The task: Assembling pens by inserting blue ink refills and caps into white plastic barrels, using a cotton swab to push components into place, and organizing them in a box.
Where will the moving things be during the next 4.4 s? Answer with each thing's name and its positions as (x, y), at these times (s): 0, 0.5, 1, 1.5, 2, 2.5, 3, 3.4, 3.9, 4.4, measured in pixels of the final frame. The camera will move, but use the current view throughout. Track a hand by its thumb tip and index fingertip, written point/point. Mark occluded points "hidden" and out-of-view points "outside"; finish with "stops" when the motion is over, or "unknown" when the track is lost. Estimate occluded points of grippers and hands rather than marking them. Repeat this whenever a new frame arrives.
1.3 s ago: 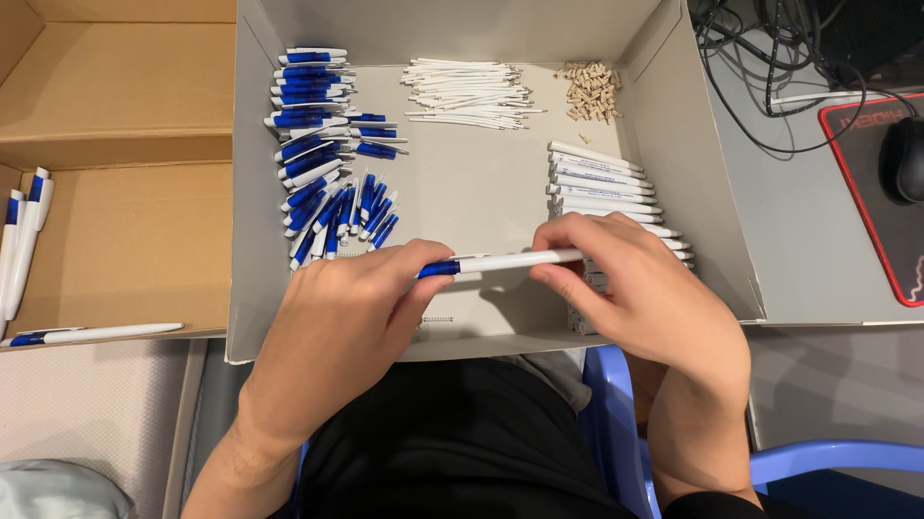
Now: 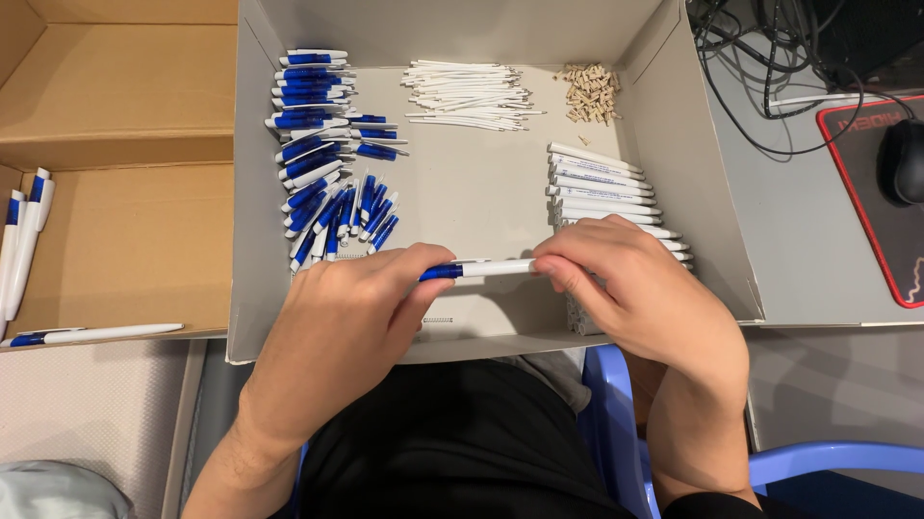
blue and white pen cap: (440, 271) (440, 272) (442, 272) (443, 273) (443, 274) (442, 271) (446, 269) (444, 268) (425, 258) (410, 261)
white pen barrel with refill: (520, 265) (520, 267) (521, 268) (523, 269) (523, 270) (525, 265) (534, 265) (531, 263) (549, 243) (553, 239)
left hand: (441, 280)/(441, 267) (440, 283)/(442, 267) (441, 283)/(443, 269) (442, 283)/(443, 269) (442, 284)/(443, 269) (441, 281)/(441, 269) (442, 282)/(441, 269) (438, 281)/(439, 267) (424, 272)/(423, 254) (417, 277)/(415, 253)
right hand: (543, 262)/(542, 281) (544, 262)/(543, 282) (542, 265)/(543, 286) (541, 266)/(542, 286) (538, 270)/(538, 282) (534, 279)/(527, 259) (537, 277)/(547, 264) (537, 273)/(519, 261) (556, 254)/(546, 238) (561, 253)/(552, 236)

